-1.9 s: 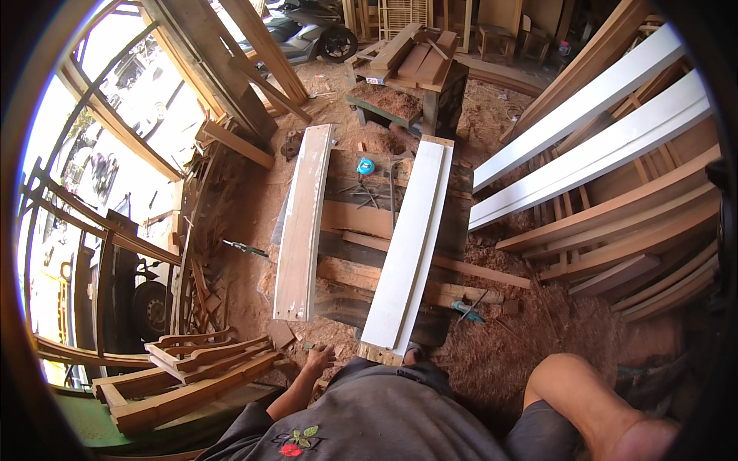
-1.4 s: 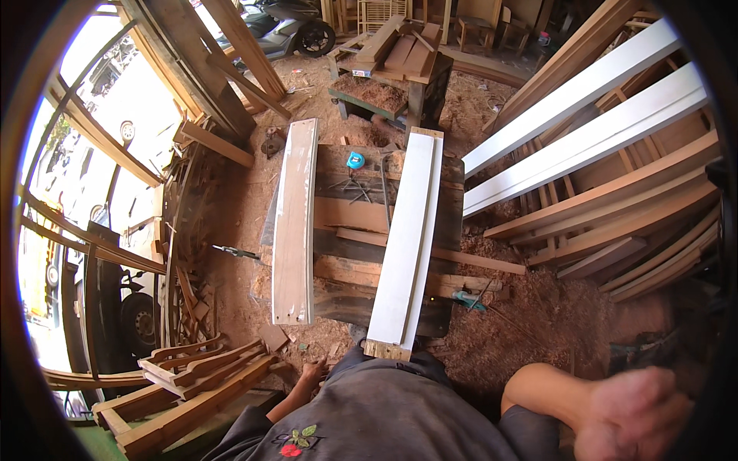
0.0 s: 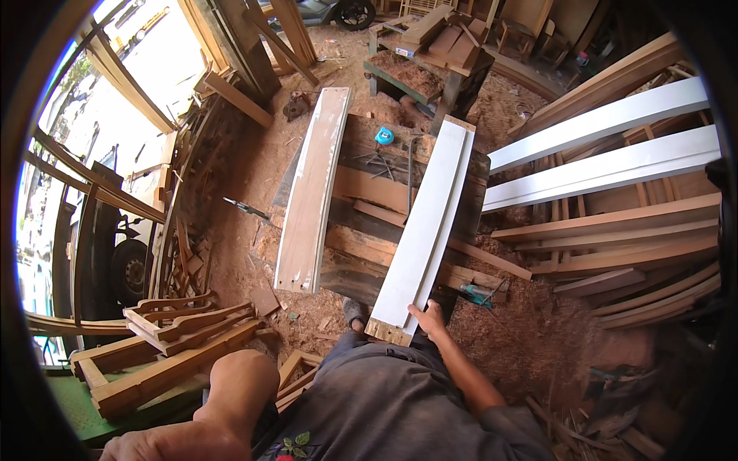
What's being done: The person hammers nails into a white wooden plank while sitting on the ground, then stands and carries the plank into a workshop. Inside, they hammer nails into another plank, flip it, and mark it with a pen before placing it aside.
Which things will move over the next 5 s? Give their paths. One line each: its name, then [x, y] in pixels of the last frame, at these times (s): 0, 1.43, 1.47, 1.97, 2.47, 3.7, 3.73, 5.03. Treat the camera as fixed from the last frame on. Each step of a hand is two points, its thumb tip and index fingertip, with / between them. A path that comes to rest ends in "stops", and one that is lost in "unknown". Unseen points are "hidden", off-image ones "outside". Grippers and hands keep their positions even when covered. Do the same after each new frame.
short white-painted wooden plank: [427, 226] [431, 214] [431, 214] [439, 221] [442, 233] [441, 237] [441, 237] [407, 213]
black pen: hidden [492, 251] [492, 250] [492, 258] [517, 184] [489, 181] [490, 182] hidden
right hand: [408, 307]/[418, 305] [495, 245]/[485, 246] [496, 244]/[486, 246] [492, 225]/[489, 224] [506, 187]/[502, 183] [474, 187]/[478, 193] [474, 188]/[478, 194] [471, 391]/[469, 393]

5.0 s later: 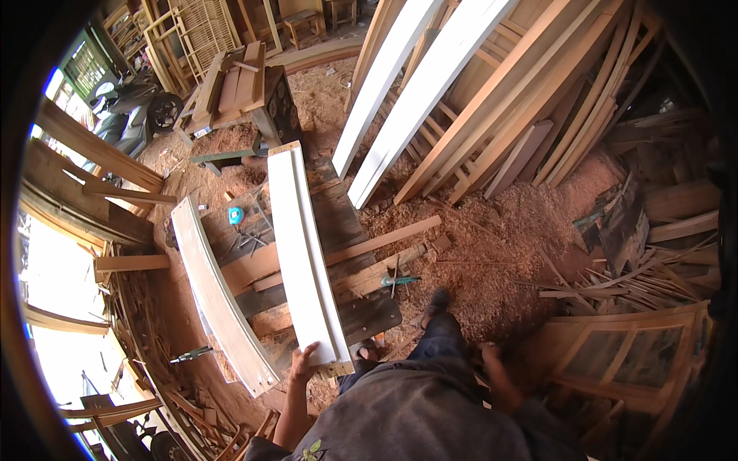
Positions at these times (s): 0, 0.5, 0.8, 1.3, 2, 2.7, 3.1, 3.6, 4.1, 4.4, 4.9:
short white-painted wooden plank: [302, 256] [291, 175] stops
long white-painted wooden plank: [429, 81] [429, 81] [429, 81] [429, 81] outside outside outside outside outside outside outside
long white-painted wooden plank: [384, 71] [384, 71] [384, 71] [384, 71] [384, 71] [384, 71] [384, 71] [384, 71] [384, 71] [384, 71] outside
black pen: hidden hidden hidden hidden [560, 77] hidden hidden hidden outside outside outside
left hand: [314, 344]/[318, 342] [423, 209]/[423, 209] [694, 199]/[689, 198] [535, 44]/[513, 39] [483, 16]/outside [483, 7]/outside outside outside [469, 9]/outside [487, 17]/outside outside
right hand: [480, 340]/[480, 342] [499, 310]/[499, 315] [530, 268]/[528, 271] [519, 275]/[519, 282] [551, 69]/[544, 64] unknown

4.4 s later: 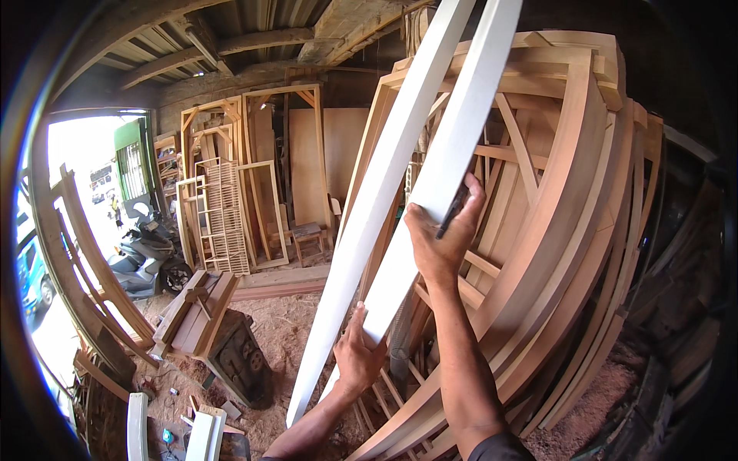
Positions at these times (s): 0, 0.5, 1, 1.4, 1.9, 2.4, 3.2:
long white-painted wooden plank: [429, 213] [437, 210] [391, 226] stops
long white-painted wooden plank: [371, 205] [376, 191] [337, 193] [267, 181] [237, 175] [253, 173] [327, 195]
black pen: [452, 211] [475, 223] [493, 122] outside outside outside [529, 256]
left hand: [383, 341]/[360, 308] [374, 258]/[349, 228] [323, 265]/[312, 245] [263, 294]/[260, 266] [247, 307]/[245, 274] [255, 309]/[252, 278] [316, 272]/[304, 258]
right hand: [417, 208]/[464, 174] [444, 214]/[482, 186] [461, 102]/[462, 87] outside outside outside [502, 241]/[500, 223]

